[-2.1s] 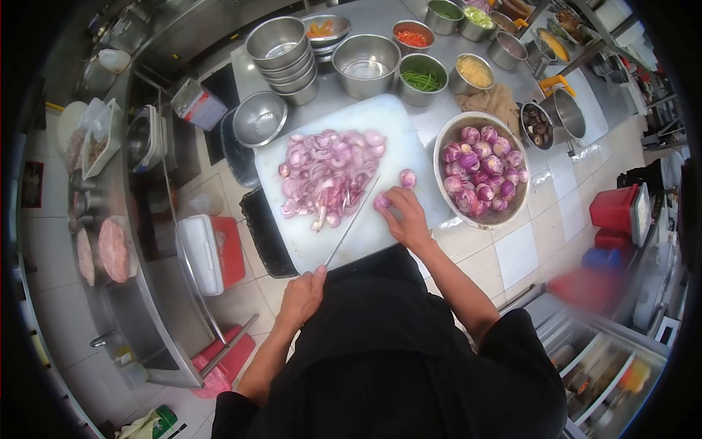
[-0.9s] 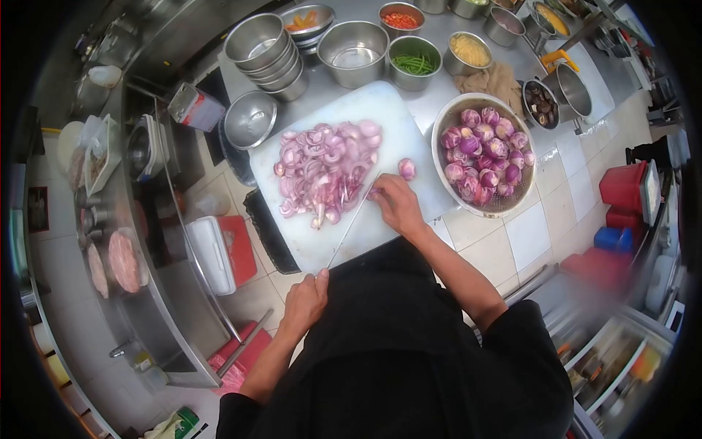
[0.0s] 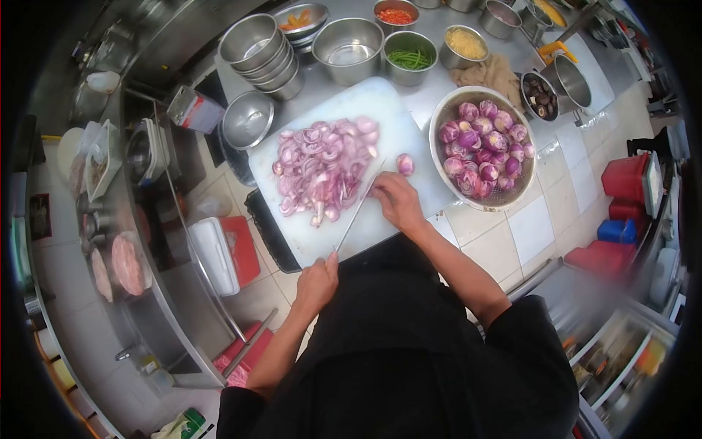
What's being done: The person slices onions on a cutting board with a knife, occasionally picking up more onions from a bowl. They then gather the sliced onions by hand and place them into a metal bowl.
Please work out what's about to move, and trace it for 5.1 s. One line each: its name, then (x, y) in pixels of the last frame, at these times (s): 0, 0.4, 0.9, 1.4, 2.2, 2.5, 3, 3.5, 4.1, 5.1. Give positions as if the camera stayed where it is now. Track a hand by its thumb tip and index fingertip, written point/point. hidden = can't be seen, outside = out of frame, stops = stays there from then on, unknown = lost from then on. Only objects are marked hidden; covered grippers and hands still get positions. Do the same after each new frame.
red onion half: (405, 165) (405, 165) (405, 165) (405, 165) (380, 189) stops

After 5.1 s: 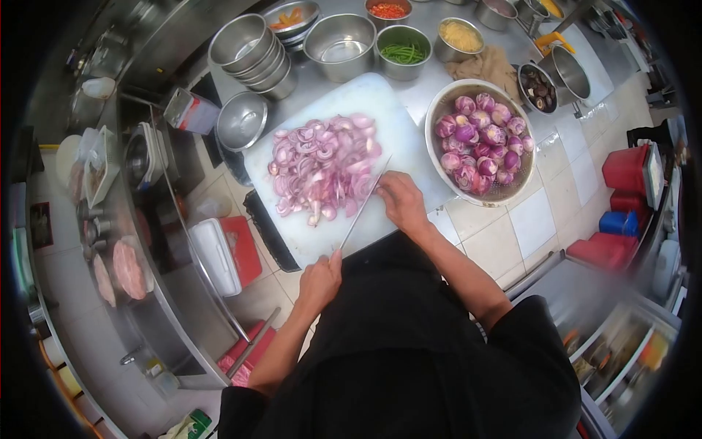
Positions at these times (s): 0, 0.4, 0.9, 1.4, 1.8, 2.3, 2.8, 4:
knife with yellow handle: (358, 216) (355, 223) (351, 216) (300, 205) (266, 231) (347, 227) (347, 201) (352, 209)
left hand: (335, 251)/(326, 269) (334, 258)/(325, 275) (330, 249)/(323, 268) (295, 235)/(273, 252) (260, 266)/(237, 275) (324, 255)/(319, 277) (329, 222)/(325, 243) (331, 244)/(327, 264)
right hand: (382, 188)/(382, 180) (382, 187)/(382, 180) (384, 186)/(382, 181) (357, 183)/(353, 168) (307, 197)/(304, 168) (518, 159)/(525, 138) (509, 171)/(507, 141) (439, 140)/(463, 109)

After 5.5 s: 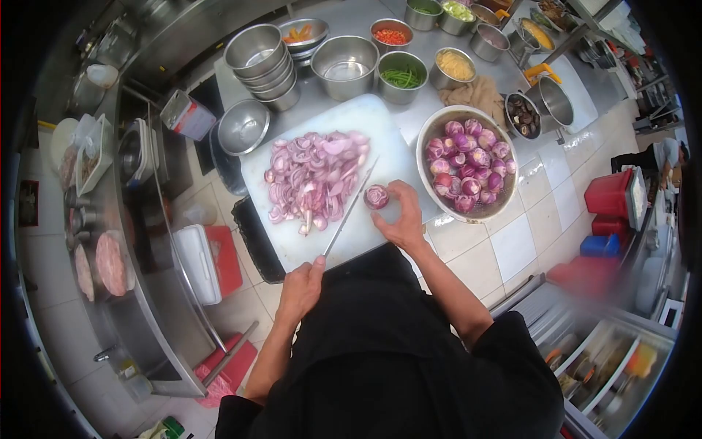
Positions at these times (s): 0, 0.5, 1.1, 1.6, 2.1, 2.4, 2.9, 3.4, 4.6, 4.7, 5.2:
knife with yellow handle: (341, 225) (347, 236) (359, 220) (308, 223) (310, 233) (326, 241) (333, 239) (338, 236) (345, 229) (347, 222) (348, 215)
peeled red onion: (376, 196) (377, 195) (384, 202) (395, 193) (405, 185) stops
red onion half: hidden hidden (360, 190) (360, 190) (365, 210) (372, 195) stops
left hand: (319, 255)/(314, 276) (321, 264)/(312, 286) (336, 246)/(327, 266) (292, 255)/(288, 276) (294, 264)/(293, 285) (309, 265)/(303, 287) (311, 267)/(303, 288) (318, 262)/(310, 282) (324, 258)/(315, 276) (325, 251)/(316, 269) (327, 248)/(318, 267)
right hand: (379, 209)/(386, 188) (377, 205)/(382, 189) (380, 209)/(385, 190) (371, 183)/(371, 160) (365, 220)/(363, 205) (372, 200)/(375, 185) stops

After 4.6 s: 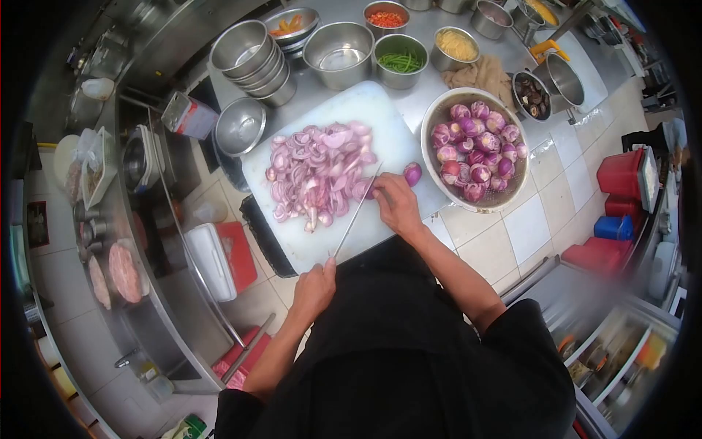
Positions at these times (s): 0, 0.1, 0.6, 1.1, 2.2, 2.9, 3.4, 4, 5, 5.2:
knife with yellow handle: (351, 224) (353, 216) (353, 210) (355, 211) (353, 213) (357, 215) (349, 217) (352, 216) (352, 225) (356, 218)
peeled red onion: (412, 173) (412, 173) (412, 173) (412, 173) (412, 173) (412, 173) (399, 183) (377, 192) stops
right hand: (378, 190)/(378, 182) (377, 190)/(377, 181) (378, 190)/(378, 182) (380, 190)/(379, 182) (383, 190)/(379, 184) (384, 188)/(379, 182) (400, 187)/(399, 172) (379, 192)/(377, 179) (381, 192)/(381, 182) (381, 192)/(381, 184)

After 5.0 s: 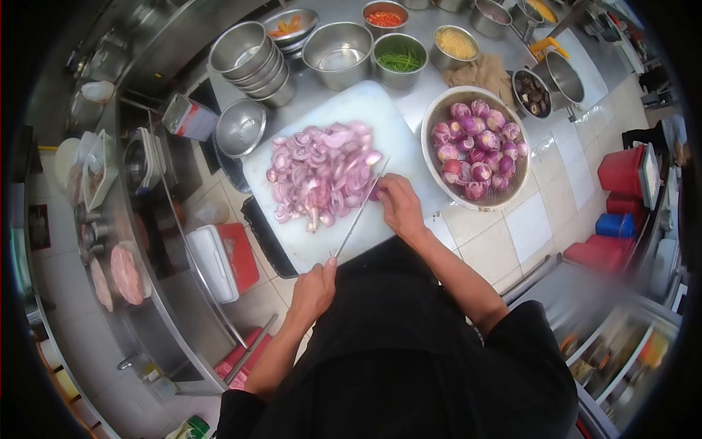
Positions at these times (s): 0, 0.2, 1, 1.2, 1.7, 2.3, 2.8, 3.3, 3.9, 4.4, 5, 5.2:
knife with yellow handle: (353, 225) (357, 218) (356, 227) (362, 212) (362, 216) (359, 225) (308, 225) (265, 265) (347, 229) (349, 219) (335, 207) (338, 208)
metal colander of peeled onions: (475, 147) (475, 147) (475, 147) (475, 147) (475, 147) (475, 147) (475, 147) (475, 147) (477, 147) (488, 160) (490, 221) (472, 195)
left hand: (332, 257)/(324, 274) (336, 250)/(329, 268) (336, 258)/(329, 276) (340, 244)/(332, 262) (340, 247)/(332, 265) (338, 254)/(330, 273) (301, 245)/(278, 257) (248, 298)/(233, 309) (325, 259)/(304, 257) (326, 254)/(307, 241) (315, 234)/(287, 222) (317, 231)/(292, 224)
right hand: (382, 191)/(382, 181) (382, 192)/(382, 184) (382, 190)/(383, 185) (382, 191)/(382, 186) (382, 191)/(382, 184) (384, 191)/(383, 186) (323, 223)/(316, 201) (337, 181)/(332, 163) (483, 193)/(509, 192) (502, 207)/(502, 202) (487, 253)/(484, 254) (478, 225)/(473, 227)

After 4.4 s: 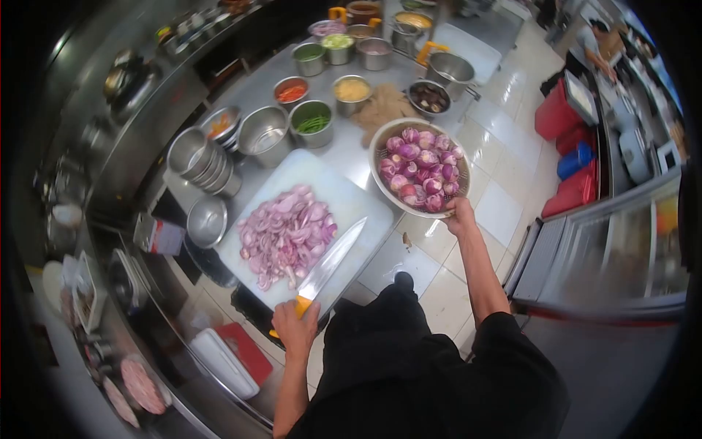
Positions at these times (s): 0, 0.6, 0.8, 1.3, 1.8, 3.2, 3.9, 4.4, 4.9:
metal colander of peeled onions: (419, 168) (454, 219) (427, 206) (403, 189) hidden hidden hidden hidden hidden
large empty metal bowl: (264, 135) (264, 135) (264, 135) (264, 135) (264, 135) (255, 133) (265, 145) (259, 153) (352, 150)
brown cloth: (384, 110) (384, 110) (384, 110) (384, 110) (384, 110) (384, 110) (384, 110) (384, 111) (349, 138)
left hand: (316, 304)/(295, 299) (300, 292)/(274, 291) (301, 289)/(278, 291) (303, 300)/(286, 301) (269, 289)/(250, 287) (258, 246)/(240, 249) (250, 205)/(235, 210) (245, 180)/(248, 178) (329, 165)/(331, 173)
right hand: (448, 198)/(446, 195) (464, 247)/(462, 249) (444, 228)/(440, 233) (400, 191)/(395, 192) (376, 216)/(385, 178) (274, 165)/(271, 154) (291, 169)/(286, 168) (382, 132)/(381, 121) (347, 131)/(342, 127)

